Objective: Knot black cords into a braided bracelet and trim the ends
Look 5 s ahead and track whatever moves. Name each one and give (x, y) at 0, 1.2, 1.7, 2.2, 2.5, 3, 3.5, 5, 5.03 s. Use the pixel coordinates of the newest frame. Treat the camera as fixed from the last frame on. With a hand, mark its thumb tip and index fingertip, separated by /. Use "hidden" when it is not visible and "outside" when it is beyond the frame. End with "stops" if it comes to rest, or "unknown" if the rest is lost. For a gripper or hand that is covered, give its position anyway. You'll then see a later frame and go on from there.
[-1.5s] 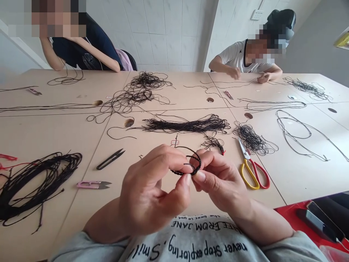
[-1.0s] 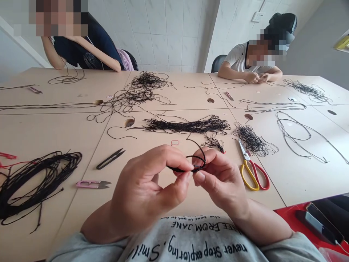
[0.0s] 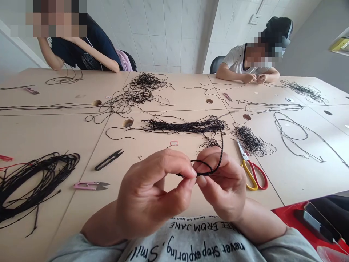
knotted black braided cord: (201, 172) (200, 175) (200, 174) (197, 169) (198, 168) (198, 168) (199, 169) (194, 163) (194, 164)
left hand: (188, 176)/(195, 183) (191, 178)/(195, 179) (197, 175)/(199, 175) (194, 176)/(197, 171) (197, 178)/(199, 170) (194, 173)/(198, 172) (196, 174)/(198, 174) (195, 162)/(195, 162) (196, 163)/(196, 162)
right hand: (188, 176)/(201, 181) (190, 187)/(201, 182) (192, 187)/(204, 186) (197, 179)/(201, 169) (199, 178)/(204, 168) (197, 178)/(201, 170) (198, 178)/(200, 170) (192, 168)/(195, 165) (192, 167)/(195, 166)

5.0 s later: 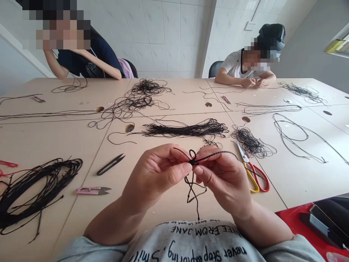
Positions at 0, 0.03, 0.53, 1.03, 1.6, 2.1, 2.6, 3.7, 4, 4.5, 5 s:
knotted black braided cord: (193, 166) (193, 166) (196, 163) (165, 174) (205, 204) (186, 193) (180, 171) (176, 166) (176, 166) stops
black-handled scissors: hidden hidden hidden hidden (225, 188) (225, 191) (227, 197) (196, 185) stops
left hand: (194, 165)/(194, 164) (195, 166)/(194, 164) (198, 157)/(197, 166) (166, 159)/(159, 164) (206, 194)/(190, 188) (182, 182)/(172, 178) (177, 164)/(168, 157) (182, 168)/(174, 158) (184, 169)/(177, 159) (182, 169)/(174, 160) (184, 170)/(178, 161)
right hand: (191, 170)/(194, 168) (191, 170)/(194, 169) (194, 167)/(200, 172) (210, 178)/(207, 181) (236, 188)/(226, 187) unknown

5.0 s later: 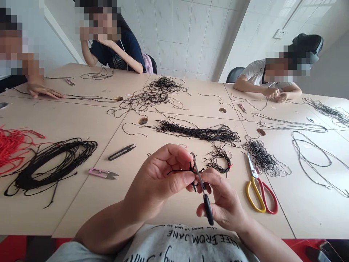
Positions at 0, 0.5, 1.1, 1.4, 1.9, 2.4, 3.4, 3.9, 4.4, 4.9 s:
knotted black braided cord: (191, 170) (191, 160) (189, 173) (191, 185) (194, 192) (194, 192) (52, 126) (39, 184) hidden hidden
black-handled scissors: (204, 191) (221, 182) (221, 191) (227, 200) (226, 203) (223, 202) hidden hidden (228, 194) (229, 197)
left hand: (196, 173)/(192, 163) (193, 166)/(185, 156) (196, 173)/(177, 164) (197, 188)/(195, 160) (203, 202)/(206, 178) (204, 200)/(210, 182) (31, 123)/(42, 119) (33, 178)/(25, 179) unknown
right hand: (198, 218)/(193, 179) (207, 194)/(210, 169) (212, 203)/(209, 182) (232, 229)/(210, 195) (232, 236)/(208, 199) (233, 236)/(208, 201) unknown

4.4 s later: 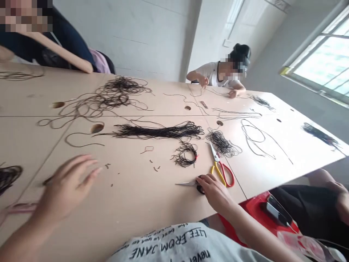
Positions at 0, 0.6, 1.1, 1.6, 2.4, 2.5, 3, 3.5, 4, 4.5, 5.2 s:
long black braided cord: hidden hidden hidden hidden (156, 138) (163, 151) (157, 170) (173, 173) (175, 181) (135, 214) (129, 214)
right hand: (205, 187)/(193, 181) (221, 147)/(222, 144) (196, 147)/(196, 145) (182, 132)/(184, 127) (177, 131)/(168, 113) (174, 153)/(161, 124) (187, 159)/(180, 139) (239, 143)/(245, 136) (230, 136)/(231, 139) (129, 212)/(136, 221) (152, 195)/(151, 216)

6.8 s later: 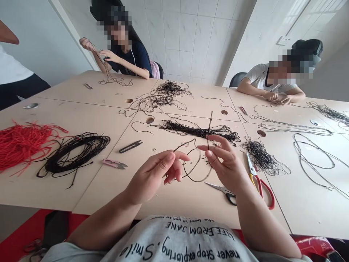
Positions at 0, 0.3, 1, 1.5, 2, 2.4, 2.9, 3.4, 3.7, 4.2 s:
long black braided cord: (195, 159) (188, 169) (193, 159) (192, 158) (189, 163) (192, 164) (191, 164) (196, 162) (193, 169) (192, 169)
left hand: (176, 152)/(192, 162) (183, 149)/(199, 154) (194, 157)/(201, 171) (186, 160)/(194, 174) (190, 162)/(200, 179) (187, 165)/(204, 177) (189, 170)/(202, 181) (183, 177)/(188, 192) (184, 177)/(188, 191) (186, 178)/(191, 194)
right hand: (206, 151)/(197, 148) (210, 153)/(199, 155) (210, 147)/(202, 144) (214, 142)/(208, 147) (216, 139)/(207, 139) (222, 138)/(213, 137) (228, 134)/(219, 133) (240, 138)/(226, 134) (237, 135)/(224, 133) (233, 138)/(227, 133)

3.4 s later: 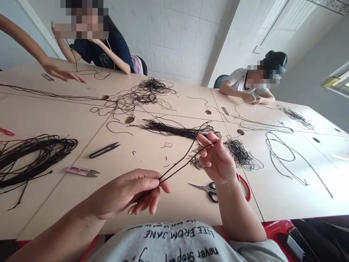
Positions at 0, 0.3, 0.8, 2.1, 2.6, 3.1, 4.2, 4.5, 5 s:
long black braided cord: (174, 167) (172, 173) (171, 174) (168, 173) (170, 173) (168, 167) (157, 180) (162, 180) (162, 179)
left hand: (161, 184)/(167, 199) (161, 183)/(166, 198) (164, 184)/(169, 201) (144, 192)/(160, 175) (141, 189)/(146, 176) (129, 169)/(129, 168) (154, 168)/(146, 155) (158, 170)/(151, 156) (160, 171)/(155, 155)
right hand: (218, 140)/(205, 136) (215, 137)/(204, 134) (212, 140)/(206, 135) (204, 161)/(203, 160) (211, 162)/(211, 160) (207, 168)/(209, 165) (164, 181)/(160, 179) (164, 179)/(164, 181) (165, 179)/(161, 186)

